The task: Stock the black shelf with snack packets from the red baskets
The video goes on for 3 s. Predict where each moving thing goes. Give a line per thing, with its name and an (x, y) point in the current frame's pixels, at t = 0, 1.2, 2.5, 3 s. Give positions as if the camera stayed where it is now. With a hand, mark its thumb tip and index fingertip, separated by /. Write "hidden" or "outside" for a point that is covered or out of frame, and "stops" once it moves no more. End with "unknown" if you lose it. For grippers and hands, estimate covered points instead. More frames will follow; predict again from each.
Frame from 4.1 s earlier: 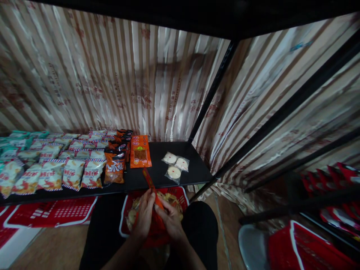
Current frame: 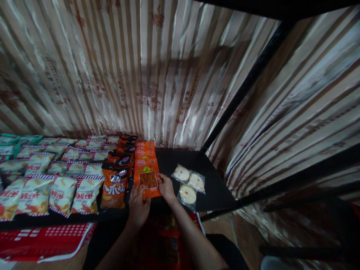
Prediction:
left hand: (146, 197)/(148, 188) (148, 163)/(145, 157) stops

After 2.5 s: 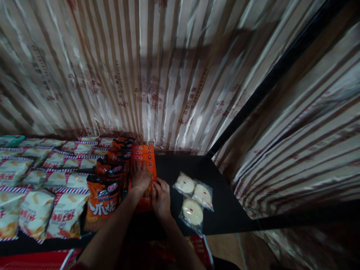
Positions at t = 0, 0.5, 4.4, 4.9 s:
left hand: (147, 171)/(144, 162) (147, 171)/(144, 162) outside outside
right hand: (156, 189)/(152, 182) (154, 188)/(151, 181) outside outside/(171, 265)

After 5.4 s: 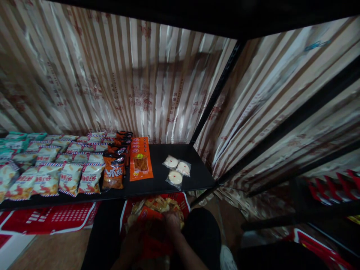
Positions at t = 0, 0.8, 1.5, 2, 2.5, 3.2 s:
orange snack stick packet: (151, 228) (150, 227) (149, 221) (148, 220) (146, 225) (141, 218)
left hand: (140, 237)/(145, 226) (141, 229)/(142, 223) (139, 221)/(131, 212) (138, 216)/(134, 213) (135, 210)/(135, 208) (131, 212)/(130, 201)
right hand: (167, 218)/(162, 218) (164, 218)/(161, 218) (162, 215)/(163, 222) (162, 215)/(162, 221) (154, 221)/(151, 215) (146, 213)/(147, 207)

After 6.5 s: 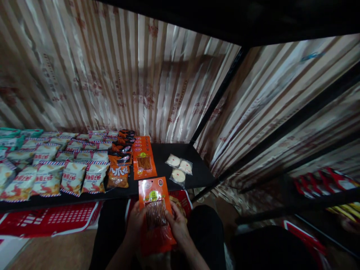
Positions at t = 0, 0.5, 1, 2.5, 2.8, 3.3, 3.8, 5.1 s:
orange snack stick packet: (155, 214) (151, 202) (148, 185) (145, 169) stops
left hand: (148, 207)/(148, 201) (144, 202)/(143, 197) (143, 190)/(140, 182) (141, 176)/(141, 170) (142, 177)/(141, 171) (148, 166)/(146, 160) (148, 161)/(146, 154) (151, 162)/(149, 153)
right hand: (166, 210)/(165, 200) (161, 201)/(160, 193) (157, 184)/(156, 178) (154, 168)/(153, 163) (154, 168)/(154, 163) (154, 167)/(153, 163) (153, 167)/(153, 162) (156, 168)/(153, 165)

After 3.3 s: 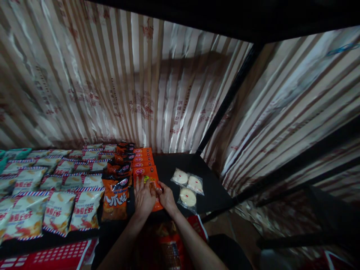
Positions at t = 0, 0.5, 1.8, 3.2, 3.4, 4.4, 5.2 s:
left hand: (150, 189)/(148, 180) (151, 181)/(147, 172) (153, 180)/(151, 169) (153, 181)/(152, 170) (153, 181)/(152, 170) (153, 179)/(151, 170) (155, 178)/(154, 169)
right hand: (158, 188)/(157, 181) (157, 187)/(156, 181) (160, 190)/(156, 185) (158, 192)/(156, 183) (159, 193)/(156, 186) (154, 202)/(156, 192) (155, 202)/(156, 193)

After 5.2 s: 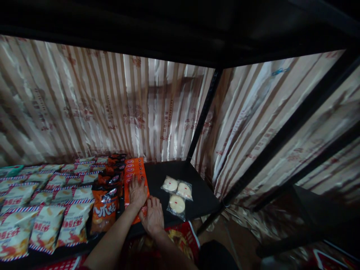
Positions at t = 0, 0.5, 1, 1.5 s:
left hand: (144, 186)/(144, 178) (151, 212)/(155, 202) (155, 243)/(158, 226) outside

